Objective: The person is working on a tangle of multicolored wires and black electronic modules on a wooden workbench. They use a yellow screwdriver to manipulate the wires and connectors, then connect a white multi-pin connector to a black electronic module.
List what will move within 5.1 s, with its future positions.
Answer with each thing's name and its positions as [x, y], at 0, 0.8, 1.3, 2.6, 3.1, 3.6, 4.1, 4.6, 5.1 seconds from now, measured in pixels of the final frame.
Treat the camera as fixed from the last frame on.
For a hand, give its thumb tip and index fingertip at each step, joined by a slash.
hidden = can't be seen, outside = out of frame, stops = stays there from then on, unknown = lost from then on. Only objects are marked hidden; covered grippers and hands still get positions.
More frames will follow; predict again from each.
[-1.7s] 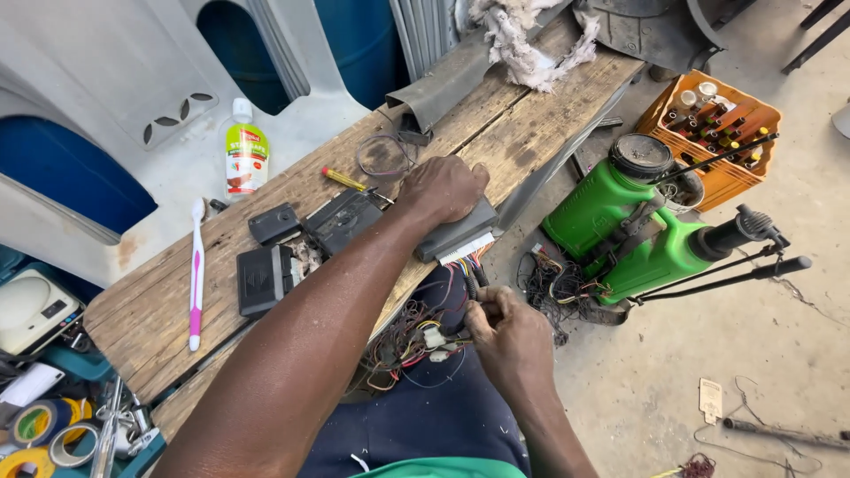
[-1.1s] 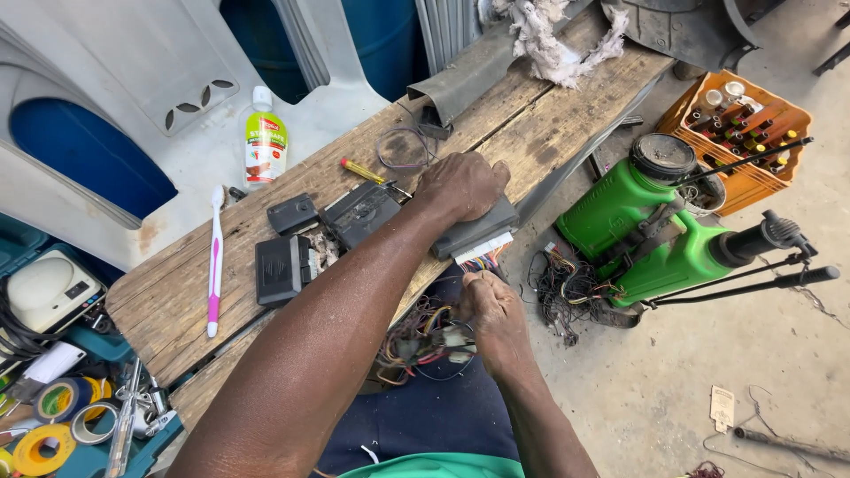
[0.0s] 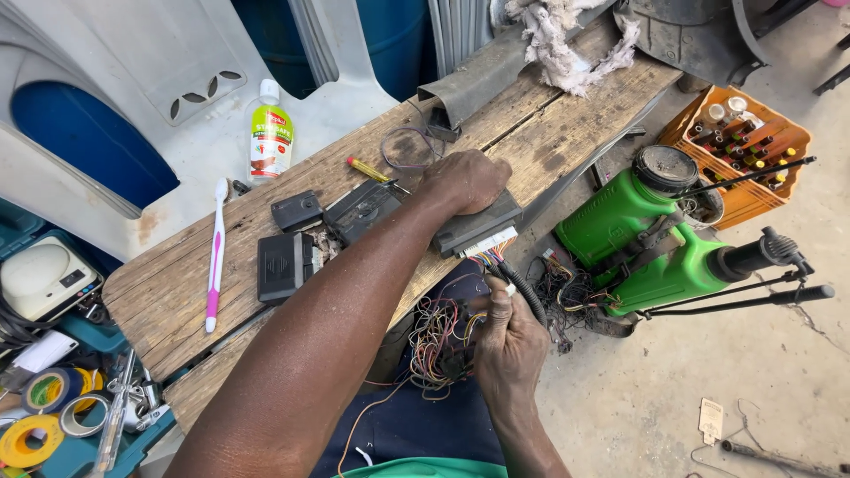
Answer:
black control module with white socket: [478, 219] [474, 220] [473, 223] [470, 228] [463, 223] [477, 228] [480, 198] [506, 200] [513, 202]
multicolored wire harness with white connector: [445, 335] [436, 336] [431, 336] [427, 338] [420, 326] [455, 331] [455, 342] [468, 341] [471, 334]
left hand: [506, 161]/[483, 180] [497, 159]/[481, 177] [508, 166]/[484, 193] [512, 171]/[483, 204] [519, 159]/[486, 205] [522, 173]/[485, 143] [495, 179]/[473, 170] [544, 139]/[525, 155] [544, 142]/[523, 155]
right hand: [499, 295]/[482, 294] [487, 298]/[499, 277] [487, 292]/[488, 329] [468, 262]/[463, 307] [465, 265]/[477, 306] [504, 273]/[509, 253] [516, 243]/[504, 238] [518, 236]/[513, 233] [527, 225]/[524, 242]

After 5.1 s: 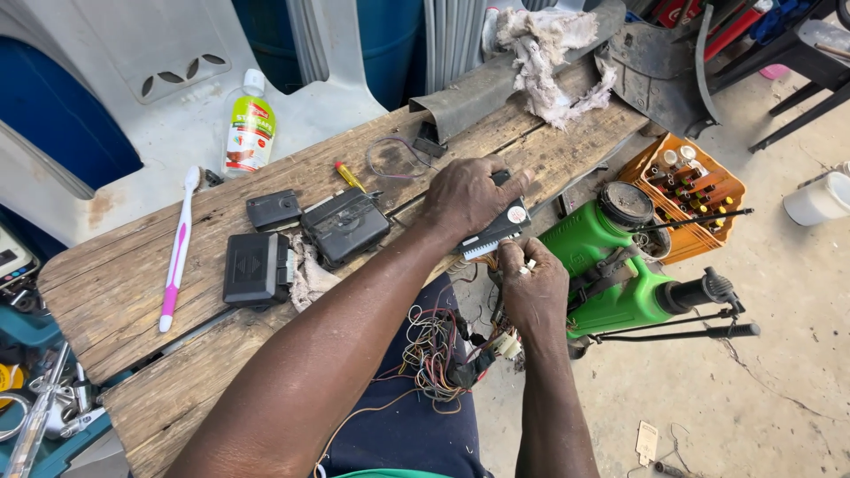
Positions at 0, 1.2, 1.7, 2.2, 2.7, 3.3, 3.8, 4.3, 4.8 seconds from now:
black control module with white socket: [495, 222] [480, 225] [456, 205] [456, 205] [456, 205] [456, 205] [465, 222] [459, 223] [439, 195]
multicolored wire harness with white connector: [445, 348] [445, 352] [439, 365] [444, 365] [436, 392] [431, 360] [431, 360] [405, 348] [424, 345]
small yellow screwdriver: [351, 178] [351, 178] [351, 178] [351, 178] [351, 178] [520, 145] [518, 219] [520, 228] [522, 236]
black module with rounded casing: [345, 226] [345, 226] [345, 226] [345, 226] [345, 226] [345, 226] [333, 209] [322, 199] [322, 199]
left hand: [529, 167]/[506, 177] [513, 194]/[498, 175] [458, 302]/[491, 250] [446, 316]/[466, 313] [465, 314]/[457, 298] [424, 279]/[428, 259] [324, 247]/[312, 195] [440, 288]/[418, 256] [432, 268]/[431, 259]
right hand: [505, 245]/[500, 260] [478, 246]/[464, 257] [481, 274]/[497, 243] [497, 324]/[496, 281] [359, 163]/[361, 167] [500, 133]/[500, 150] [481, 205]/[494, 235] [497, 224]/[481, 252] [511, 208]/[501, 229]

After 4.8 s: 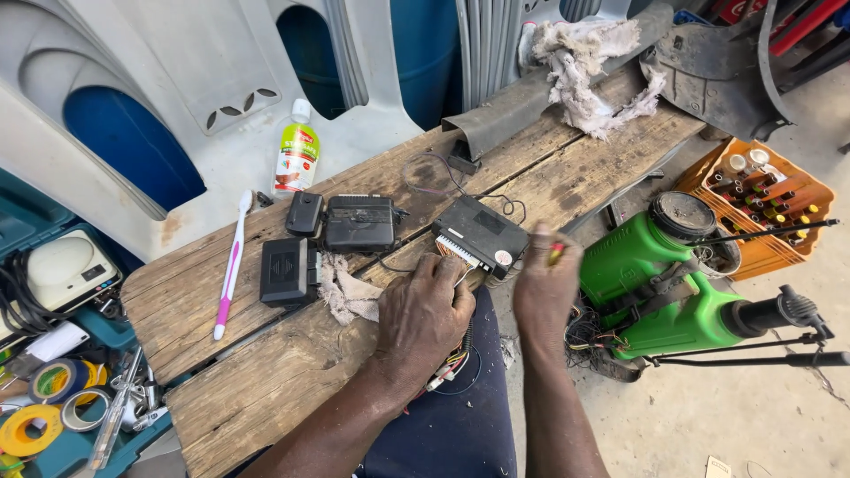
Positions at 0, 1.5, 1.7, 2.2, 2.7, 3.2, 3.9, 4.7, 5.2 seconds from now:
black control module with white socket: [481, 234] [481, 234] [481, 234] [481, 234] [481, 234] [481, 234] [481, 234] [481, 234] [451, 231]
multicolored wire harness with white connector: [452, 364] [457, 335] [456, 336] [456, 337] [449, 342] [453, 340] [445, 352] [437, 356] [443, 367]
small yellow screwdriver: [555, 254] hidden hidden hidden hidden [516, 264] [496, 262] [479, 216] [470, 190]
left hand: [462, 286]/[460, 277] [492, 254]/[470, 255] [488, 253]/[469, 254] [477, 258]/[469, 263] [479, 257]/[468, 272] [480, 259]/[460, 264] [470, 265]/[463, 267] [462, 273]/[447, 276] [479, 305]/[457, 296]
right hand: [543, 226]/[535, 247] [559, 157]/[520, 196] [564, 170]/[520, 202] [541, 181]/[503, 212] [538, 167]/[507, 198] [498, 264]/[514, 262] [486, 263]/[488, 260] [487, 240]/[489, 244] [465, 203]/[478, 209]

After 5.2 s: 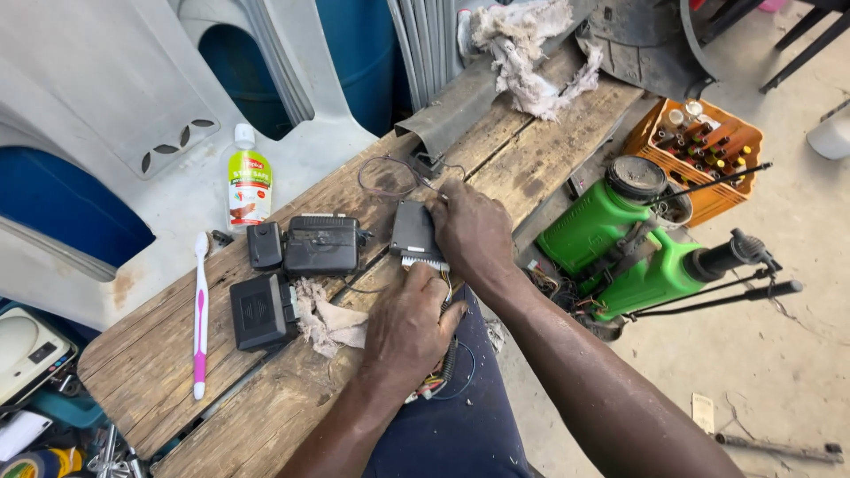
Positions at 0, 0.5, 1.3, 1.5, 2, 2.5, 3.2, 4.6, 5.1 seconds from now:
multicolored wire harness with white connector: [438, 372] [444, 370] [457, 369] [466, 363] [441, 296] [428, 290] [427, 285] [423, 290] [457, 336]
small yellow screwdriver: [433, 189] [432, 180] [427, 181] [425, 176] [424, 185] [466, 282] hidden hidden [422, 224]
left hand: [462, 303]/[439, 298] [458, 285]/[436, 311] [492, 290]/[461, 305] [489, 287]/[460, 307] [484, 306]/[468, 319] [479, 316]/[468, 326] [479, 323]/[470, 324] [472, 325]/[456, 336] [493, 346]/[470, 344]
right hand: [430, 202]/[444, 205] [417, 196]/[440, 200] [408, 191]/[437, 197] [406, 188]/[434, 200] [403, 189]/[434, 196] [469, 285]/[463, 271] [464, 282]/[453, 274] [463, 279]/[464, 278] [415, 264]/[414, 217]

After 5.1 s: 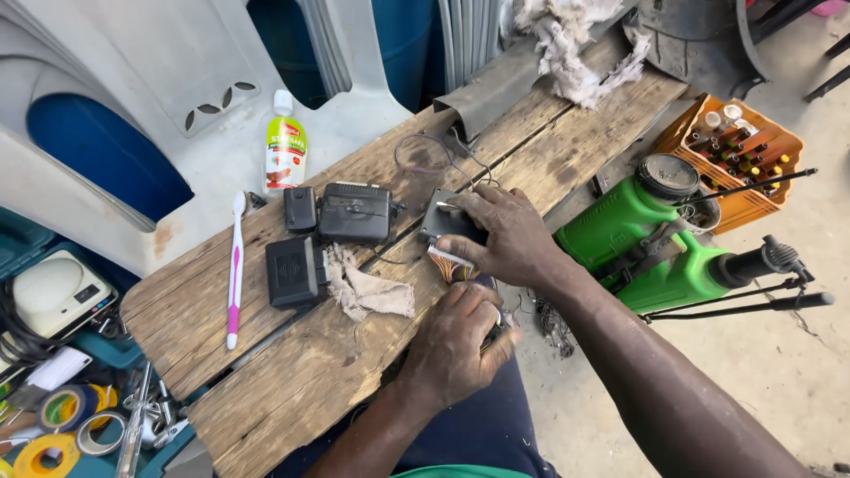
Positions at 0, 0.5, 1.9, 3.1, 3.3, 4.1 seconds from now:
black control module with white socket: [456, 222] [446, 229] [426, 234] [437, 231] [446, 234] [471, 238]
multicolored wire harness with white connector: [478, 319] [457, 340] [455, 355] [434, 343] [437, 335] [432, 334]
small yellow screwdriver: [452, 207] [461, 206] [400, 204] [499, 246] [509, 264] [511, 233]
left hand: [513, 330]/[490, 328] [442, 288]/[426, 268] [452, 294]/[464, 308] [428, 273]/[432, 273] [424, 262]/[430, 259] [419, 261]/[420, 259]
right hand: [442, 245]/[443, 200] [448, 213]/[451, 204] [381, 253]/[412, 216] [453, 255]/[448, 230] [468, 283]/[459, 227] [465, 223]/[469, 190]

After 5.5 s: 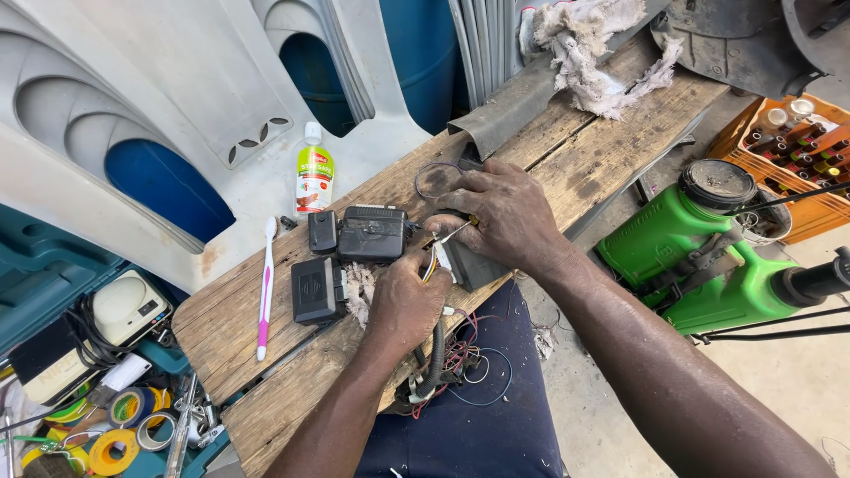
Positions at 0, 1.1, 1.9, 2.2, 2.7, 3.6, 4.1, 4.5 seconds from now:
black control module with white socket: [475, 258] [472, 250] [468, 249] [471, 254] [473, 258] [478, 239] [472, 248] [466, 250]
multicolored wire harness with white connector: [445, 356] [446, 366] [447, 359] [454, 366] [463, 365] [478, 367] [459, 367] [459, 367]
small yellow screwdriver: [465, 224] [487, 207] hidden hidden hidden [508, 284] [491, 291] [484, 285]
left hand: [447, 275]/[444, 274] [457, 291]/[453, 314] [471, 297]/[463, 328] [468, 294]/[452, 312] [475, 293]/[473, 313] [495, 292]/[485, 312] [484, 247]/[475, 221] [513, 243]/[482, 219]
right hand: [425, 226]/[432, 205] [466, 194]/[475, 210] [464, 195]/[472, 223] [470, 192]/[476, 223] [467, 189]/[473, 225] [509, 277]/[508, 310] [496, 286]/[493, 313] [488, 281]/[494, 312]

